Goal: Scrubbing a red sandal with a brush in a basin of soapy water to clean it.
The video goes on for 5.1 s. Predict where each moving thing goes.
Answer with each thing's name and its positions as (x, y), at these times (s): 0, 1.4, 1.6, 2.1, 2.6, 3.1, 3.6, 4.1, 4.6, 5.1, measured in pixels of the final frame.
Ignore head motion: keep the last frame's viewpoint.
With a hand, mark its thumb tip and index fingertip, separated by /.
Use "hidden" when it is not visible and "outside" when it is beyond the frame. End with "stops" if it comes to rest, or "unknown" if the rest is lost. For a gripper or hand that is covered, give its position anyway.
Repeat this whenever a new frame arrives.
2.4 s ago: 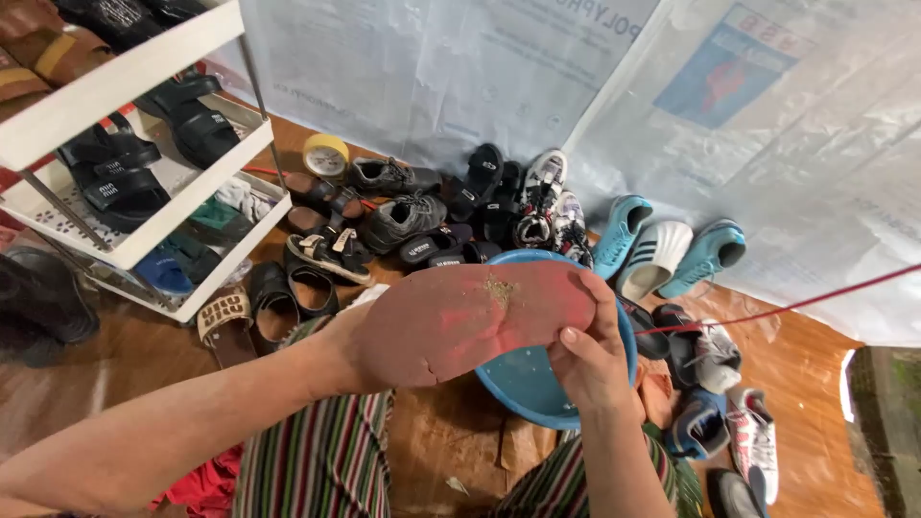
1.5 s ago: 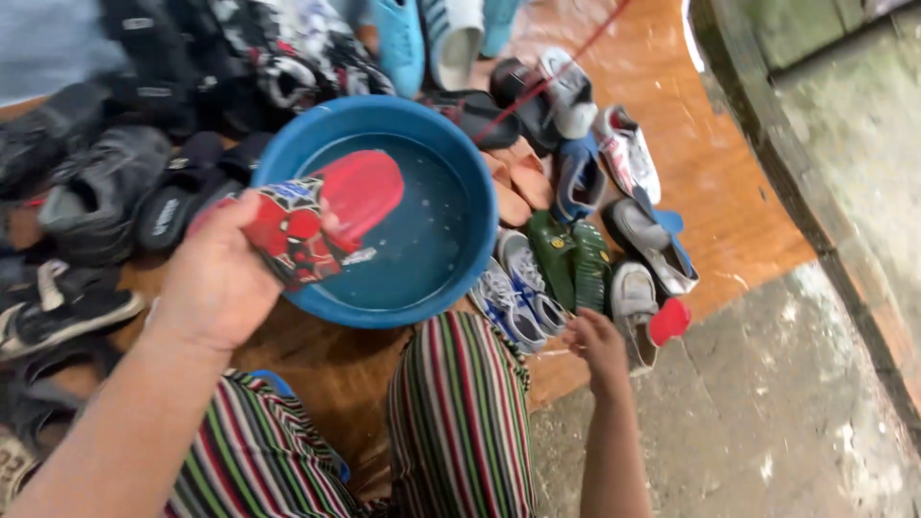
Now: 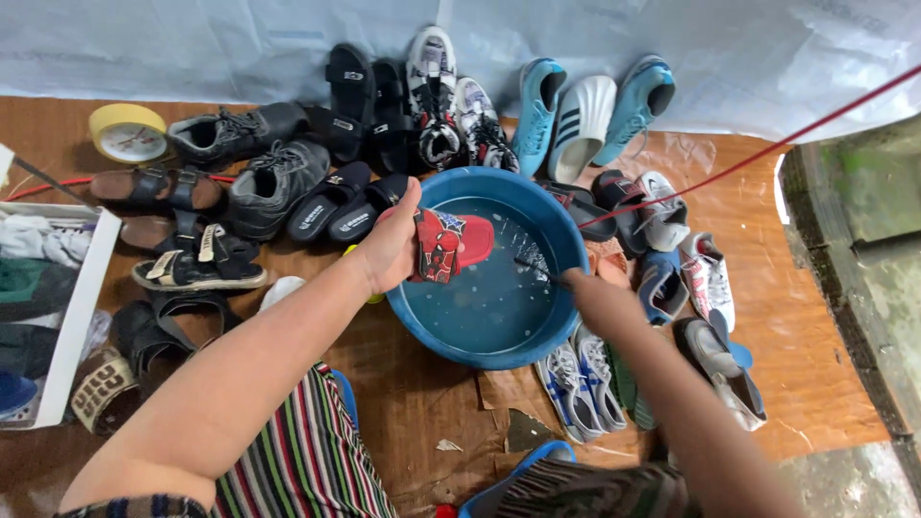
red Spider-Man sandal: (439, 242) (434, 241) (437, 231) (437, 233) (438, 234) (444, 241) (455, 252) (459, 245) (450, 235) (448, 236)
black scrubbing brush: (541, 270) (471, 279) (459, 287) (474, 283) (465, 284) (457, 289) (487, 266) (487, 273) (471, 274) (472, 278)
left hand: (415, 171)/(436, 224) (391, 169)/(431, 204) (388, 163)/(427, 192) (379, 165)/(434, 188) (381, 171)/(431, 195) (403, 163)/(423, 222) (431, 186)/(478, 232) (437, 200)/(486, 230) (409, 185)/(478, 207) (385, 174)/(466, 199)
right hand: (575, 297)/(571, 288) (487, 313)/(485, 294) (476, 319)/(472, 298) (483, 316)/(483, 302) (482, 317)/(478, 298) (471, 317)/(468, 299) (505, 301)/(500, 281) (498, 304)/(494, 285) (487, 310)/(484, 291) (485, 312)/(484, 293)

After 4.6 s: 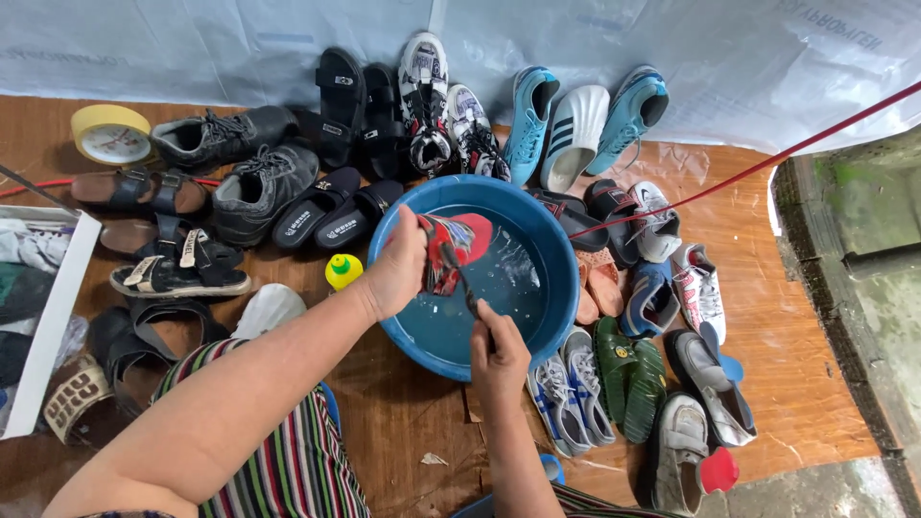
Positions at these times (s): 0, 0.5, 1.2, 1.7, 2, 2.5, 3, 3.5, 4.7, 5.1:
red Spider-Man sandal: (446, 246) (444, 248) (452, 258) (440, 246) (441, 250) (433, 242) (429, 240) (430, 234) (453, 227) (456, 235)
black scrubbing brush: (466, 285) (468, 289) (465, 280) (453, 289) (463, 286) (448, 288) (443, 290) (461, 290) (491, 271) (514, 292)
left hand: (405, 195)/(475, 217) (381, 184)/(463, 209) (410, 207)/(475, 238) (389, 180)/(432, 225) (394, 184)/(457, 214) (376, 184)/(409, 223) (374, 169)/(420, 210) (356, 159)/(441, 189) (437, 249)/(452, 246) (436, 253)/(449, 256)
right hand: (483, 322)/(479, 302) (481, 324)/(479, 304) (479, 317)/(478, 293) (467, 325)/(467, 300) (476, 322)/(476, 298) (467, 326)/(466, 300) (461, 329)/(460, 302) (477, 326)/(476, 304) (501, 315)/(502, 291) (523, 312)/(521, 298)

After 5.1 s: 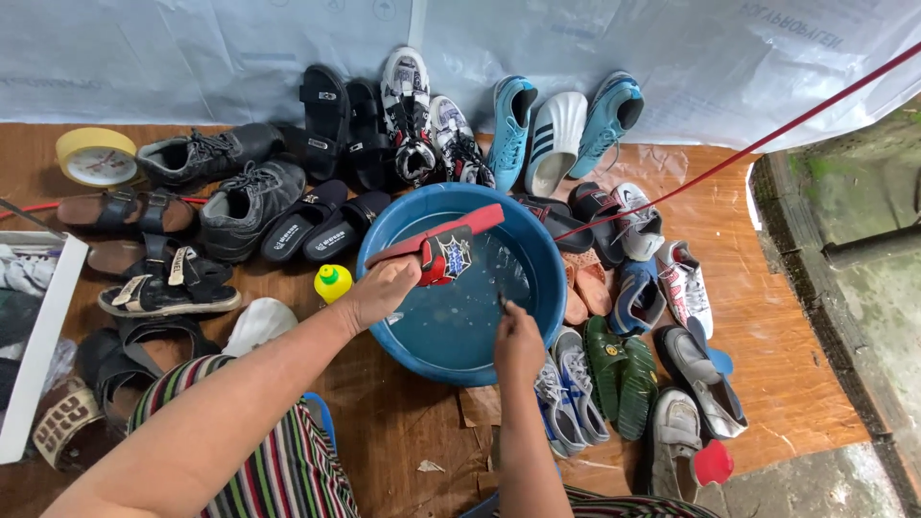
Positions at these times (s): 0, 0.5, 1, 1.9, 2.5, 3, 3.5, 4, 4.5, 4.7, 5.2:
red Spider-Man sandal: (439, 246) (423, 249) (429, 249) (423, 243) (428, 248) (426, 240) (422, 238) (419, 237) stops
black scrubbing brush: (501, 299) (495, 279) (466, 282) (447, 288) (452, 283) (463, 281) (463, 280) (456, 280) (455, 279) (455, 279) (449, 283)
left hand: (420, 264)/(434, 267) (423, 301)/(433, 274) (430, 292)/(437, 273) (429, 295)/(427, 288) (422, 300)/(417, 292) (419, 287)/(430, 272) (414, 271)/(423, 261) (415, 266)/(421, 259) (422, 264)/(424, 262) (422, 270)/(423, 266) (415, 253)/(414, 258)
right hand: (510, 319)/(508, 305) (506, 321)/(503, 302) (483, 319)/(477, 301) (466, 323)/(462, 303) (469, 320)/(466, 294) (480, 318)/(476, 294) (482, 315)/(480, 293) (476, 319)/(473, 297) (472, 320)/(469, 295) (471, 319)/(470, 294) (466, 320)/(461, 294)

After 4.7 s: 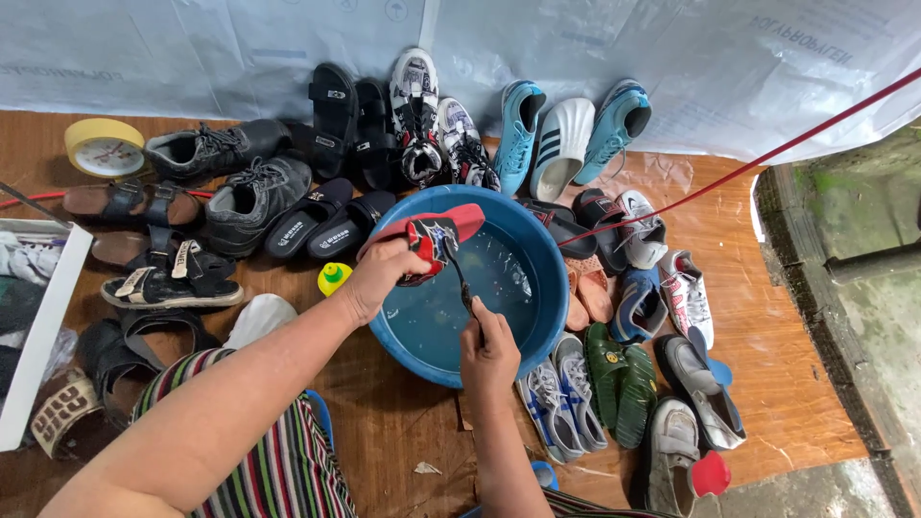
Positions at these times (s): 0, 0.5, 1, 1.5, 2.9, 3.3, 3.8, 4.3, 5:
red Spider-Man sandal: (427, 237) (423, 234) (430, 249) (434, 248) (435, 252) (423, 260) (424, 263) (437, 261) (438, 256)
black scrubbing brush: (462, 279) (456, 283) (472, 273) (478, 272) (515, 289) (478, 314) (462, 283) (501, 284) (503, 281)
left hand: (430, 269)/(431, 265) (424, 252)/(423, 256) (425, 253)/(430, 241) (421, 241)/(425, 232) (436, 288)/(430, 290) (423, 289)/(418, 292) (424, 286)/(427, 289) (428, 282)/(429, 292) (424, 278)/(434, 276)
right hand: (477, 320)/(477, 295) (472, 321)/(468, 295) (484, 315)/(485, 291) (489, 314)/(488, 292) (522, 318)/(520, 305) (492, 343)/(485, 330) (480, 321)/(479, 300) (506, 326)/(505, 308) (510, 323)/(508, 301)

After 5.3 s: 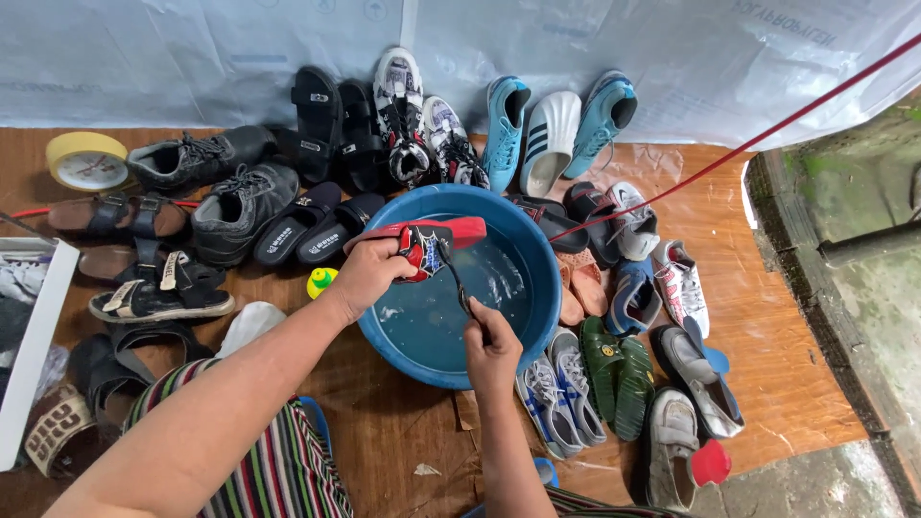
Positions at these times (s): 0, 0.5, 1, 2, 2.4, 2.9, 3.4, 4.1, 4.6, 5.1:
red Spider-Man sandal: (419, 242) (416, 240) (418, 238) (422, 249) (425, 249) (419, 244) (416, 238) (406, 235) (423, 242) (407, 227)
left hand: (414, 272)/(419, 268) (414, 281)/(413, 277) (414, 272)/(414, 264) (418, 288)/(415, 291) (419, 292)/(415, 295) (414, 286)/(416, 285) (412, 281)/(415, 278) (402, 261)/(408, 253) (411, 285)/(419, 277) (403, 273)/(410, 258)
right hand: (477, 321)/(474, 300) (469, 316)/(469, 293) (478, 318)/(474, 293) (473, 315)/(470, 289) (483, 316)/(480, 290) (474, 317)/(471, 292) (470, 318)/(469, 292) (459, 317)/(460, 293) (469, 312)/(470, 287) (455, 320)/(453, 296)

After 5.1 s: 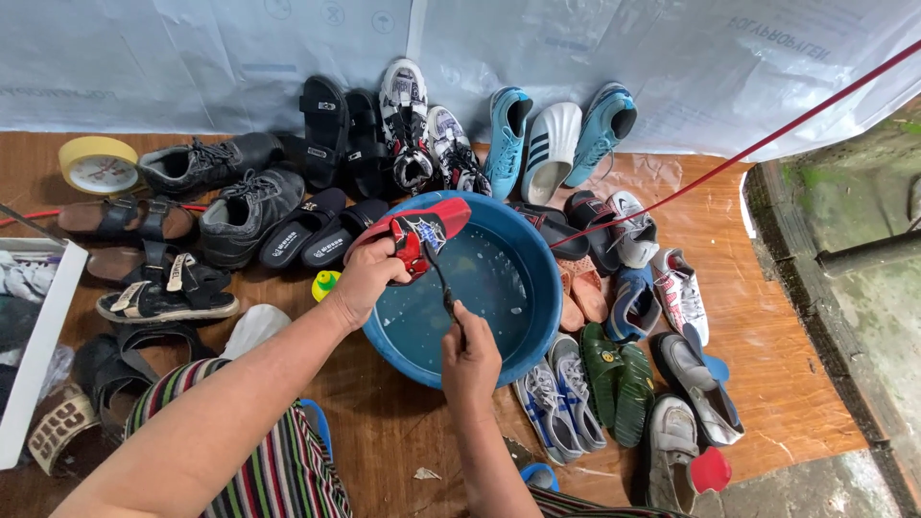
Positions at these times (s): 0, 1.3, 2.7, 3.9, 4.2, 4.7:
red Spider-Man sandal: (412, 235) (425, 248) (421, 240) (415, 254) (415, 253) (428, 265)
black scrubbing brush: (443, 283) (451, 277) (469, 280) (490, 294) (437, 290) (443, 284)
left hand: (407, 279)/(414, 264) (413, 294)/(417, 284) (421, 285)/(409, 284) (402, 307)/(427, 278) (404, 305)/(428, 270) (413, 321)/(423, 303)
right hand: (457, 326)/(456, 302) (468, 318)/(464, 294) (488, 326)/(480, 306) (499, 323)/(496, 306) (458, 324)/(453, 307) (460, 319)/(459, 300)

